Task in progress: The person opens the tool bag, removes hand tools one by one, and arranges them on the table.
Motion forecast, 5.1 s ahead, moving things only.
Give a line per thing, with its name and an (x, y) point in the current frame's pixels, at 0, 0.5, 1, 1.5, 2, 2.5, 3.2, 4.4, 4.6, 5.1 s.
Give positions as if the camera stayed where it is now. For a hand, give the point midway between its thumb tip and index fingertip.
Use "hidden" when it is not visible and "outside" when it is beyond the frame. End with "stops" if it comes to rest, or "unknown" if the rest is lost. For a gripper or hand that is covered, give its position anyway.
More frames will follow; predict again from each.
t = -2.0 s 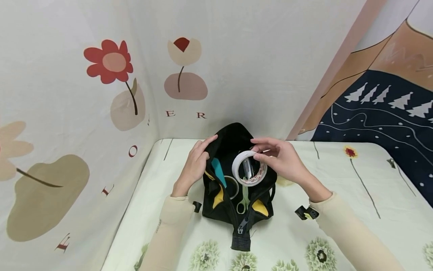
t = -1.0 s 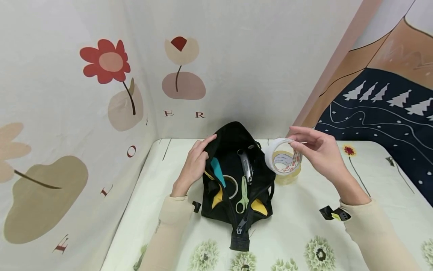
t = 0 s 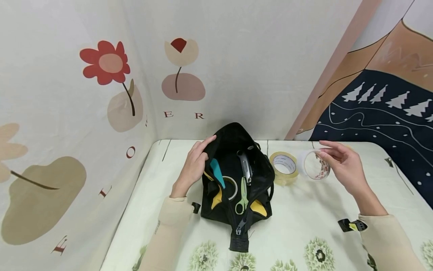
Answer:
white tape roll: (316, 165) (319, 169) (316, 172) (313, 173) (311, 174) (310, 173) (310, 173) hidden hidden (310, 173)
right hand: (314, 148) (317, 153) (317, 157) (312, 158) (309, 158) (306, 157) (306, 157) (294, 142) (286, 144) (257, 149)

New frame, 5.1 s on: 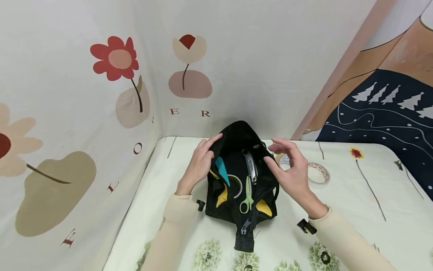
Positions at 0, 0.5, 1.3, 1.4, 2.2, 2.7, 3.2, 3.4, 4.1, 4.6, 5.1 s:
left hand: (210, 143) (210, 143) (210, 142) (210, 142) (209, 142) (208, 142) (208, 142) (208, 142) (208, 143) (212, 157) (208, 163)
right hand: (265, 149) (249, 152) (232, 162) (232, 163) (226, 175) (224, 179) (221, 176) (219, 175) (219, 176) (219, 176) (220, 172)

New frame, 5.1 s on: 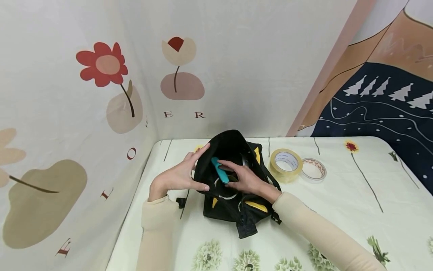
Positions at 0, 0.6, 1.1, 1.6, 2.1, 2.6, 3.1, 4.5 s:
teal utility knife: (221, 171) (222, 168) (224, 168) (231, 167) (243, 162) (264, 157) (281, 155) (331, 161)
right hand: (216, 173) (218, 165) (221, 159) (228, 149) (242, 139) (265, 131) (283, 128) (334, 136)

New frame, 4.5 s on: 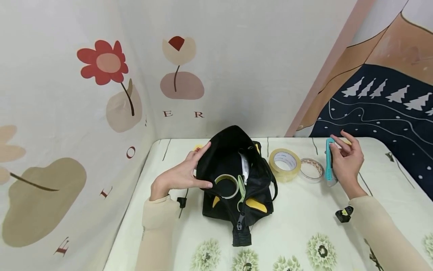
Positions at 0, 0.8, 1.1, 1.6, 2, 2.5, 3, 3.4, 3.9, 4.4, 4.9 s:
teal utility knife: (329, 161) (333, 170) (331, 171) (329, 174) stops
right hand: (332, 136) (333, 145) (329, 147) (322, 150) (320, 153) (321, 151) (320, 151) (314, 138) (275, 136) (245, 151) (226, 156)

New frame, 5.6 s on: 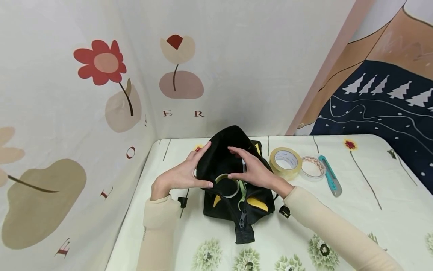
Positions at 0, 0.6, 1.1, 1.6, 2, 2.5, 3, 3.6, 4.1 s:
silver utility knife: (244, 166) (241, 166) (239, 165) (235, 164) (234, 165) (233, 166) (231, 166) (230, 166) (232, 160)

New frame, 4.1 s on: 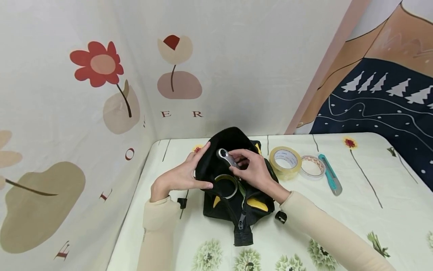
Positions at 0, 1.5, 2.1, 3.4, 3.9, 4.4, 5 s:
silver utility knife: (231, 160) (259, 151) (286, 147) (345, 152) (351, 161) (345, 167) (341, 172)
right hand: (224, 161) (255, 145) (284, 141) (344, 143) (348, 153) (341, 160) (337, 165)

